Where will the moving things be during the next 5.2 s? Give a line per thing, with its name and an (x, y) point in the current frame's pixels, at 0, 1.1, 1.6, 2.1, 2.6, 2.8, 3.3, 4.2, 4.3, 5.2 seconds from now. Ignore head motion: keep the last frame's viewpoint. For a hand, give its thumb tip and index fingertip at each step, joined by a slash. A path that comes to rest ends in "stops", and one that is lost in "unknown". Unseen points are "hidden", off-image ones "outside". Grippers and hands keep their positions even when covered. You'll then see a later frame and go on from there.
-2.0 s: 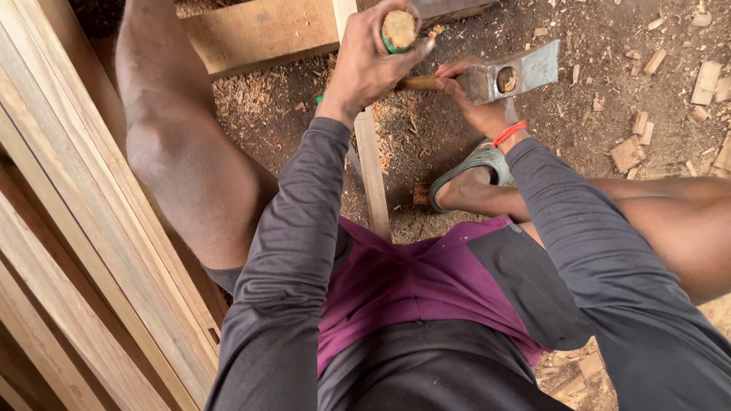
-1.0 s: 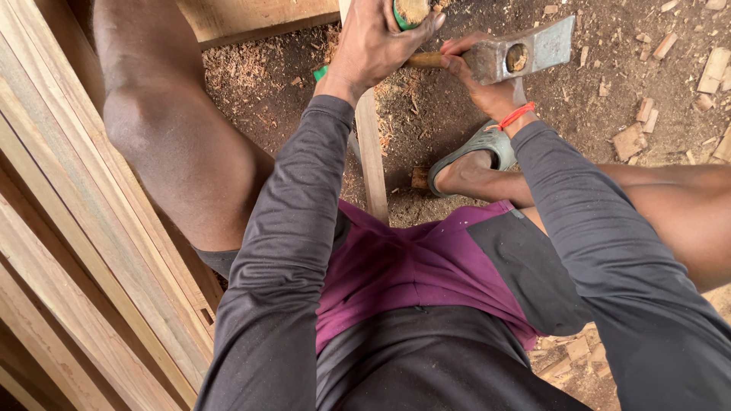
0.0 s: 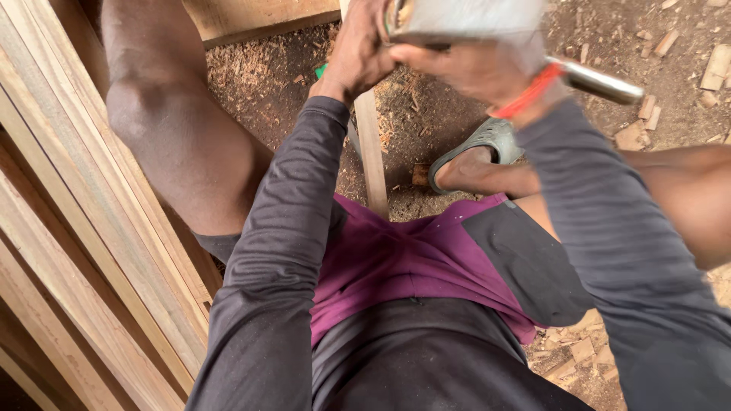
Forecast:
chisel with dark green handle and wooden butt: (391, 23) hidden (382, 26) (386, 21) (389, 17) (388, 19) (390, 22) (387, 39) (384, 26) (385, 27)
steel-headed adze hammer with long handle: (468, 18) (387, 62) (521, 6) (518, 22) (528, 19) (524, 21) (536, 17) outside outside (519, 15)
left hand: (414, 51)/outside (373, 62)/(376, 51) (421, 42)/(402, 19) (412, 33)/(405, 8) (415, 33)/outside (415, 33)/outside (411, 36)/outside (408, 51)/(413, 15) (404, 44)/(409, 10) unknown
right hand: (414, 65)/(433, 37) (365, 99)/(379, 65) (408, 56)/(435, 11) (421, 77)/(434, 20) (414, 74)/(432, 49) (421, 75)/(437, 42) (425, 47)/(445, 27) (404, 46)/(419, 8) (411, 43)/(428, 10) (412, 45)/(422, 24)

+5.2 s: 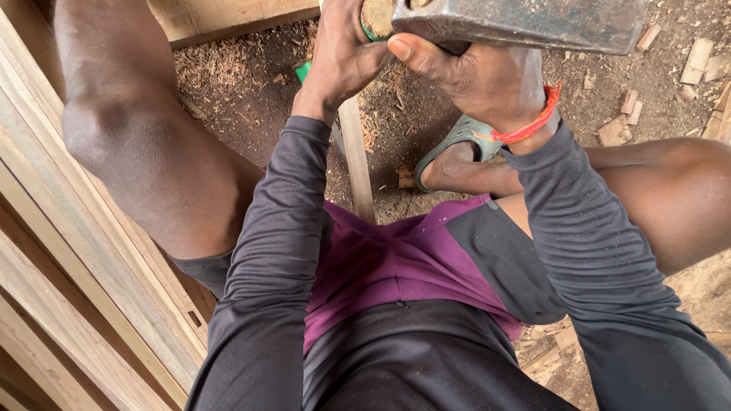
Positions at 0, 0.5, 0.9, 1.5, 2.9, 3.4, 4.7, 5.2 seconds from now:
chisel with dark green handle and wooden butt: (372, 22) (372, 22) (369, 30) hidden (317, 18) (314, 18) hidden hidden
steel-headed adze hammer with long handle: (516, 23) (480, 23) (498, 27) (394, 92) (568, 50) (566, 52) (438, 30) (424, 29)
right hand: (402, 54)/(412, 28) (387, 58)/(410, 26) (394, 63)/(409, 32) (365, 113)/(378, 70) (436, 73)/(458, 32) (442, 72)/(462, 38) (380, 67)/(391, 37) (376, 77)/(401, 15)

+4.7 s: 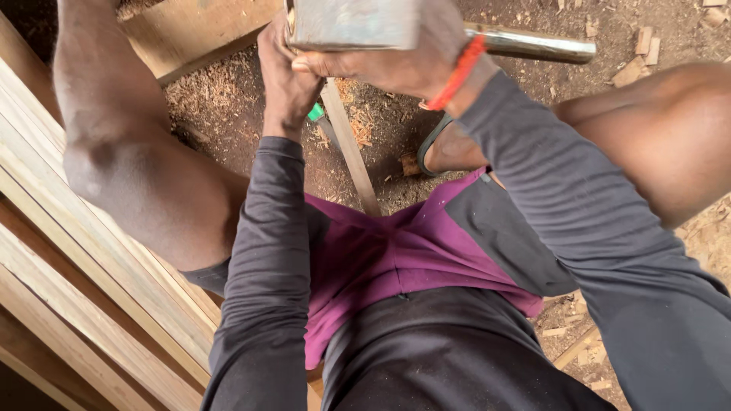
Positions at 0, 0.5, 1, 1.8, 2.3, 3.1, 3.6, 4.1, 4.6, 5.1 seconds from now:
steel-headed adze hammer with long handle: (356, 23) (334, 26) (331, 18) (339, 49) outside outside (327, 2) outside (343, 4) (364, 6)
left hand: (325, 47)/(284, 18) (331, 50)/(279, 15) (333, 44)/(287, 6) (348, 48)/(322, 9) (329, 27)/(317, 31) (316, 21)/(306, 19) (328, 40)/(289, 13) (329, 43)/(317, 31) (336, 38)/(316, 23) (336, 38)/(326, 20)
right hand: (307, 71)/(316, 40) (299, 83)/(311, 18) (300, 81)/(300, 6) (314, 86)/(323, 37) (327, 53)/outside (323, 58)/(328, 14) (285, 68)/(290, 5) (279, 69)/(267, 18) (289, 78)/(283, 31) (309, 69)/(308, 16)

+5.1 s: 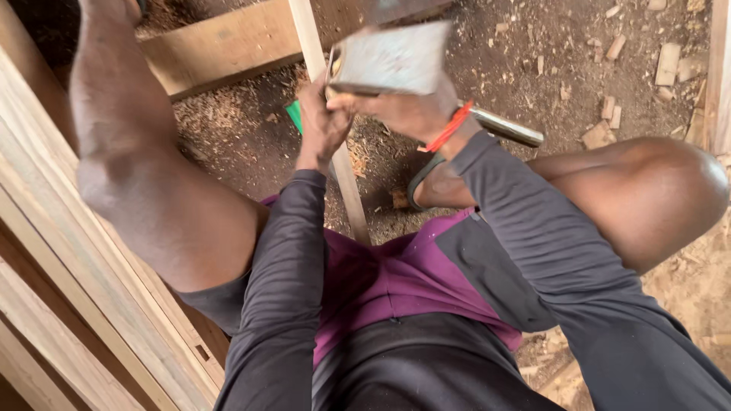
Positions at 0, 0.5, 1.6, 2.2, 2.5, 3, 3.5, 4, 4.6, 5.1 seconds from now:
chisel with dark green handle and wooden butt: hidden (303, 71) (297, 77) (302, 77) (299, 73) (299, 69) hidden hidden hidden (318, 85)
steel-headed adze hammer with long handle: (388, 60) (414, 55) (395, 71) (405, 74) (410, 74) (415, 77) (350, 73) (346, 65) (356, 73) (362, 71)
left hand: (350, 80)/(342, 64) (330, 69)/(322, 69) (339, 83)/(311, 54) (348, 105)/(310, 52) (347, 86)/(309, 55) (346, 85)/(299, 51) (349, 95)/(314, 62) (350, 79)/(338, 57) (355, 87)/(329, 56) (347, 97)/(322, 72)
right hand: (335, 108)/(337, 63) (346, 104)/(358, 68) (323, 118)/(326, 80) (327, 122)/(332, 83) (333, 118)/(330, 81) (337, 119)/(336, 88) (321, 118)/(329, 75) (317, 119)/(322, 75) (320, 122)/(323, 73) (328, 120)/(333, 83)

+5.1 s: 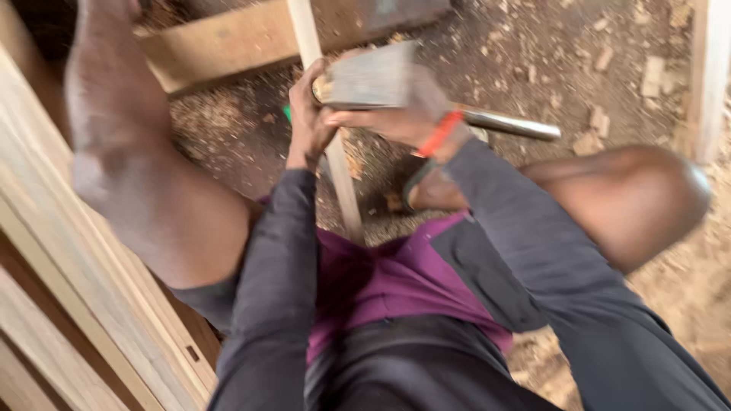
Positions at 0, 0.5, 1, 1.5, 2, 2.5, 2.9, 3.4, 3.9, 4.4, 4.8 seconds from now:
chisel with dark green handle and wooden butt: (321, 89) (297, 81) (304, 83) hidden hidden hidden hidden hidden hidden (311, 74) (313, 75)
steel-headed adze hammer with long handle: (368, 78) (431, 48) (419, 67) (359, 80) (371, 88) (397, 84) (393, 71) (396, 61) (384, 75) (423, 66) (360, 73)
left hand: (350, 102)/(326, 77) (332, 74)/(317, 76) (336, 81)/(325, 77) (337, 90)/(315, 65) (341, 91)/(310, 66) (346, 91)/(319, 55) (338, 92)/(318, 76) (352, 85)/(338, 66) (353, 86)/(343, 67) (350, 80)/(332, 66) (354, 90)/(336, 60)
right hand: (332, 125)/(338, 88) (349, 103)/(366, 70) (345, 120)/(345, 92) (327, 132)/(325, 81) (330, 128)/(343, 76) (343, 135)/(349, 83) (324, 118)/(327, 76) (335, 116)/(330, 74) (339, 112)/(336, 70) (340, 121)/(337, 77) (327, 119)/(334, 70)

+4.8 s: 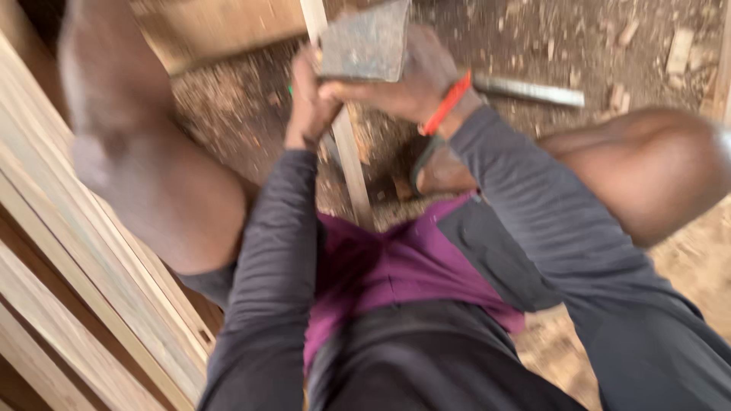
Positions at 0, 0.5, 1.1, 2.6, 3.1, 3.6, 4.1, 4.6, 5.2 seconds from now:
chisel with dark green handle and wooden butt: (312, 47) (315, 48) (319, 48) (267, 70) stops
chisel with bright green handle and wooden butt: (291, 90) (291, 90) (291, 90) (283, 20) outside (328, 12) (321, 7) (335, 35) hidden
steel-headed adze hammer with long handle: (365, 46) (351, 104) (479, 35) (469, 45) (466, 46) (464, 38) (460, 36) (466, 5) (376, 48)
left hand: (355, 63)/(336, 28) (349, 86)/(347, 65) (352, 92)/(362, 93) (299, 28)/(288, 23) outside (345, 11)/(334, 21) (341, 5)/(328, 19) (355, 31)/(344, 37) (350, 82)/(320, 53)
right hand: (327, 98)/(335, 42) (334, 130)/(343, 89) (417, 24)/outside (413, 47)/(418, 10) (407, 50)/(410, 10) (407, 42)/(410, 2) (402, 44)/(406, 4) (390, 30)/outside (362, 101)/(383, 60)

